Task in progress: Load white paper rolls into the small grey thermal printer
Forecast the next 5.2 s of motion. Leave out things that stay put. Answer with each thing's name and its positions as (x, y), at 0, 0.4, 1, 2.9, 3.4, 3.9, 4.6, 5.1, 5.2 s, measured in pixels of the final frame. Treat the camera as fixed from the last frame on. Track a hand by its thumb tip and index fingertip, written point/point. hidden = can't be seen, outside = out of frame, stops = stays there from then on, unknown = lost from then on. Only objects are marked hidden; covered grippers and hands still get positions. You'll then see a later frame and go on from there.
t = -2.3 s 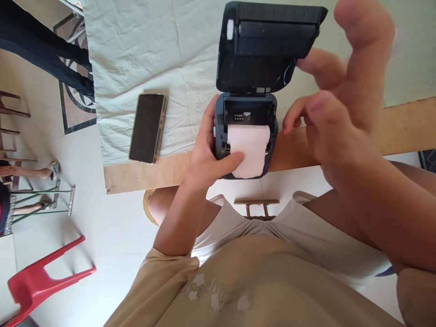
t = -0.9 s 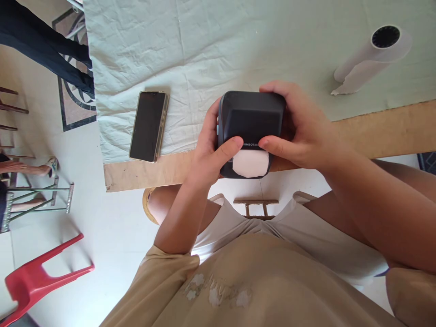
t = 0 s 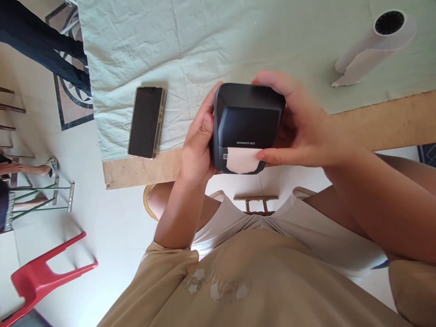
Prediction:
thick white paper roll: (243, 159) (242, 160) (250, 125) (297, 81) stops
thin white paper roll: (372, 47) (372, 47) hidden (366, 45) (316, 76) (257, 113) (249, 136) (251, 139) (252, 139)
left hand: (210, 110)/(227, 88) (214, 112)/(227, 101) (212, 118)/(228, 85) (223, 99)/(232, 94) (211, 115)/(228, 93) (213, 114)/(234, 97) (231, 132)/(235, 100) (237, 143)/(228, 95) (238, 144)/(229, 97)
right hand: (251, 166)/(240, 86) (251, 162)/(236, 92) (268, 114)/(258, 71) (335, 71)/(356, 13) unknown

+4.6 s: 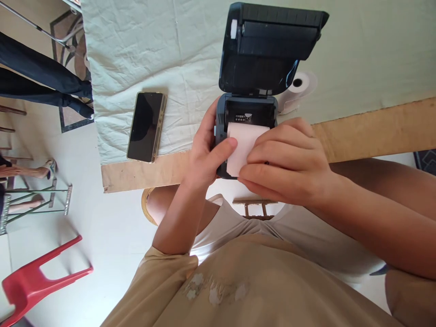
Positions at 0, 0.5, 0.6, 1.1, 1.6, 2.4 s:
thin white paper roll: (247, 142) (249, 144) (249, 145) (247, 166) stops
left hand: (229, 138)/(233, 107) (235, 148)/(226, 101) (236, 149)/(227, 103) (236, 147)/(232, 110) (245, 140)/(236, 109) (203, 110)/(228, 108)
right hand: (243, 164)/(248, 177) (297, 101)/outside (316, 93)/(318, 11) (254, 143)/(245, 98) (250, 140)/(244, 99) (258, 141)/(248, 104)

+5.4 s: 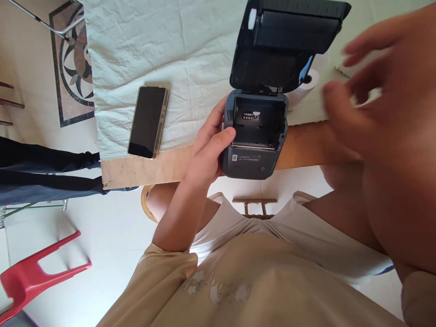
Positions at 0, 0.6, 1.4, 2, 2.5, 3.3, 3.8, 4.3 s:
thick white paper roll: (303, 86) (318, 76) (314, 85) (325, 77) (270, 134) (251, 138) (254, 140) (257, 144)
left hand: (222, 123)/(238, 99) (229, 118)/(241, 103) (227, 118)/(241, 102) (228, 116)/(238, 100) (234, 118)/(244, 109) (235, 137)/(242, 103) (238, 145)/(242, 101) (248, 147)/(241, 104)
right hand: (317, 88)/(331, 57) (296, 106)/(332, 63) (301, 82)/(303, 63) (303, 85)/(316, 48) (258, 138)/(270, 132) (251, 156)/(260, 165) (252, 151)/(253, 129) unknown

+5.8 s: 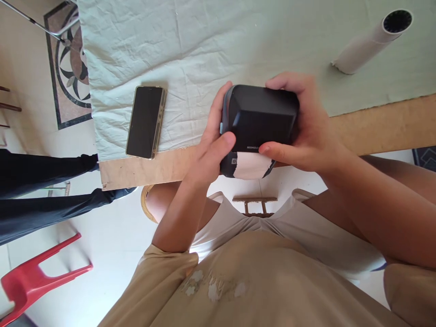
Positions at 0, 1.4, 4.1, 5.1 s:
small grey thermal printer: (258, 129) (254, 127) (247, 124) (247, 122)
thick white paper roll: (251, 164) (253, 132) (308, 75) (308, 75)
thin white paper roll: (372, 43) (372, 43) hidden (246, 137)
left hand: (228, 134)/(238, 90) (222, 115)/(246, 100) (218, 101)/(236, 114) (238, 122)/(233, 108)
right hand: (254, 152)/(256, 92) (273, 114)/(271, 109) unknown

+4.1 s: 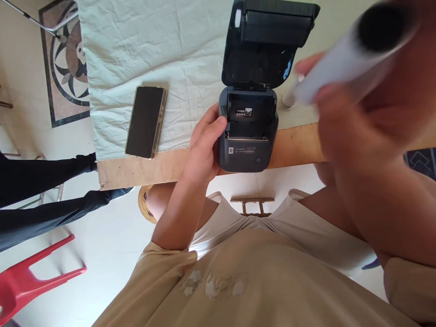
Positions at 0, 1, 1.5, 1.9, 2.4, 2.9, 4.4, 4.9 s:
thin white paper roll: hidden (246, 137) (248, 147) (247, 161) (243, 161) (245, 159) (253, 133) (307, 95)
left hand: (220, 102)/(237, 116) (239, 123)/(233, 109) (241, 141)/(234, 107) (230, 136)/(237, 103) (240, 126)/(237, 104) (207, 102)/(232, 91) (217, 116)/(243, 98) (217, 104)/(236, 104)

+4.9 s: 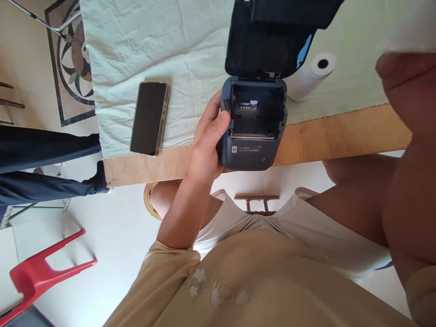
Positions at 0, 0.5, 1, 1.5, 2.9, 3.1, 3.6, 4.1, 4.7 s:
thick white paper roll: (311, 76) (311, 76) (302, 81) (310, 92) (279, 109) (264, 104) (256, 133) (260, 137) (256, 147)
thin white paper roll: (322, 84) (379, 44) (386, 39) stops
left hand: (223, 95)/(242, 97) (219, 99)/(244, 95) (213, 105)/(242, 97) (217, 106)/(244, 98) (217, 110)/(238, 99) (232, 116)/(244, 100) (240, 124)/(248, 101) (244, 154)/(231, 84) (237, 162)/(232, 100)

